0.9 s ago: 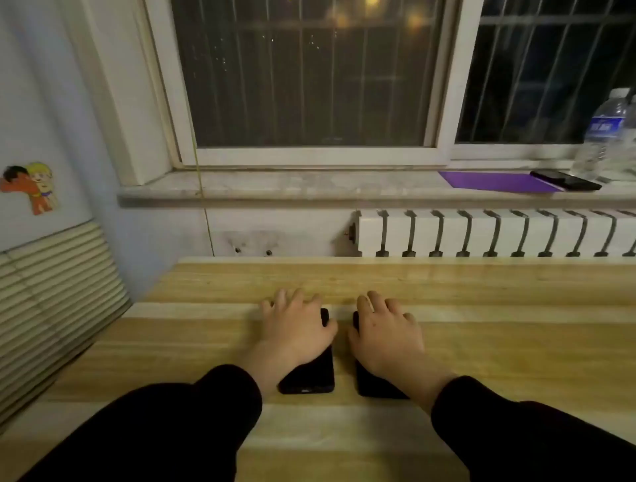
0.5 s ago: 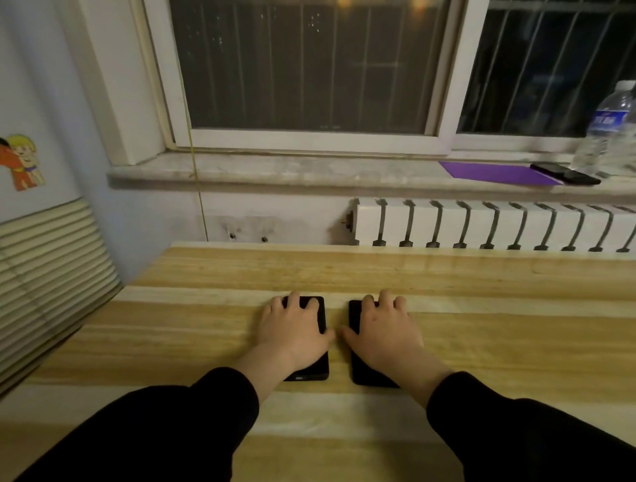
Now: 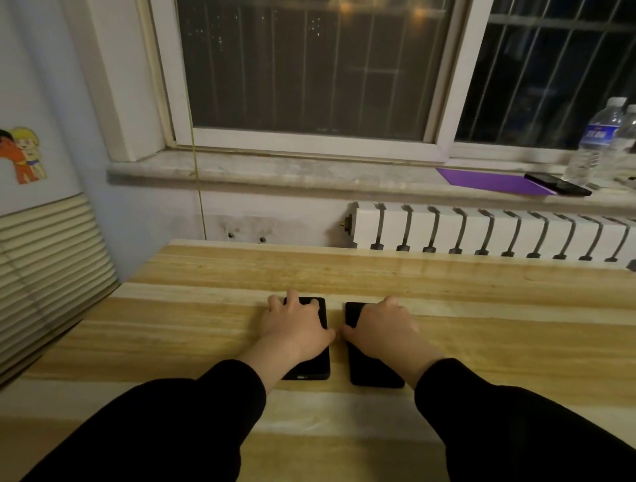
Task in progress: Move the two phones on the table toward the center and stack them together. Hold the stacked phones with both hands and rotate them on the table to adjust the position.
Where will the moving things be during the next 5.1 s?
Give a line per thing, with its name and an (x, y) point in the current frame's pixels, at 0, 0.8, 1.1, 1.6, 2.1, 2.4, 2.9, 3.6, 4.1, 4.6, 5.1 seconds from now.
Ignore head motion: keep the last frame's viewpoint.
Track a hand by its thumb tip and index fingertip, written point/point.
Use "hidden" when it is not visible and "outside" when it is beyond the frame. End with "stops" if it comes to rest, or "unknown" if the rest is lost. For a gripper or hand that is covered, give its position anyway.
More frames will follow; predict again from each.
black smartphone: (309, 342) (303, 336) (305, 327) (338, 343) (340, 329) hidden hidden hidden hidden hidden hidden
black smartphone: (373, 346) (367, 324) (347, 309) (344, 303) (341, 310) (338, 316) (343, 330) (355, 322) (333, 296) (330, 297) (350, 288)
left hand: (336, 329)/(314, 304) (327, 302)/(310, 307) (326, 291)/(312, 306) (331, 284)/(337, 300) (325, 286)/(340, 297) (325, 288)/(330, 291) (336, 293)/(334, 278) (343, 305)/(349, 297) (314, 286)/(318, 284) (310, 284)/(312, 280) (329, 292)/(339, 301)
right hand: (342, 324)/(377, 321) (366, 290)/(373, 293) (357, 277)/(360, 295) (362, 278)/(352, 291) (360, 280)/(363, 299) (354, 288)/(348, 303) (375, 279)/(361, 289) (391, 273)/(378, 282) (349, 292)/(340, 284) (346, 294)/(335, 310) (371, 288)/(354, 298)

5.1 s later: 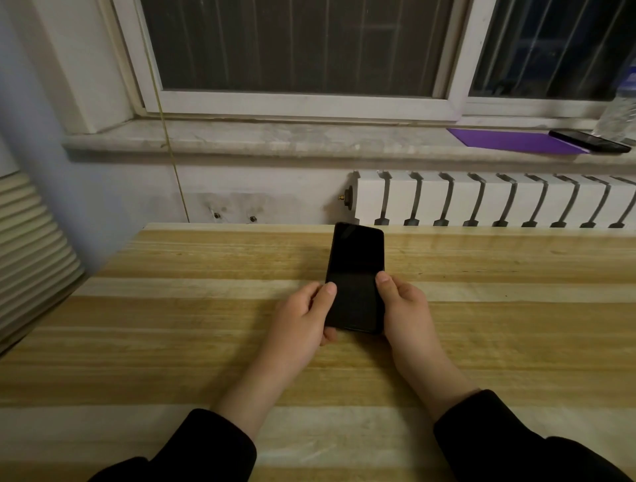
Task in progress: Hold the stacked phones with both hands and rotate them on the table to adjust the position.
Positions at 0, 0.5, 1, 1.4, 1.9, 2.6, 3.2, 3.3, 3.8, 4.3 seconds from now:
black smartphone: (355, 277) (331, 269) (333, 268) (342, 260) (337, 251) (332, 282) (318, 289) (319, 292) (327, 329) (333, 337)
left hand: (329, 282)/(342, 292) (302, 272)/(320, 288) (315, 273)/(331, 297) (325, 278)/(340, 302) (317, 277)/(331, 306) (268, 269)/(275, 267) (260, 272)/(266, 262) (261, 271)/(266, 265) (288, 269)/(294, 262) (303, 287)/(302, 268)
right hand: (379, 274)/(360, 286) (354, 279)/(334, 294) (361, 279)/(344, 308) (370, 276)/(353, 302) (352, 284)/(341, 280) (388, 270)/(373, 273) (375, 282)/(365, 305) (371, 279)/(363, 307) (351, 288)/(342, 284) (357, 296)/(354, 306)

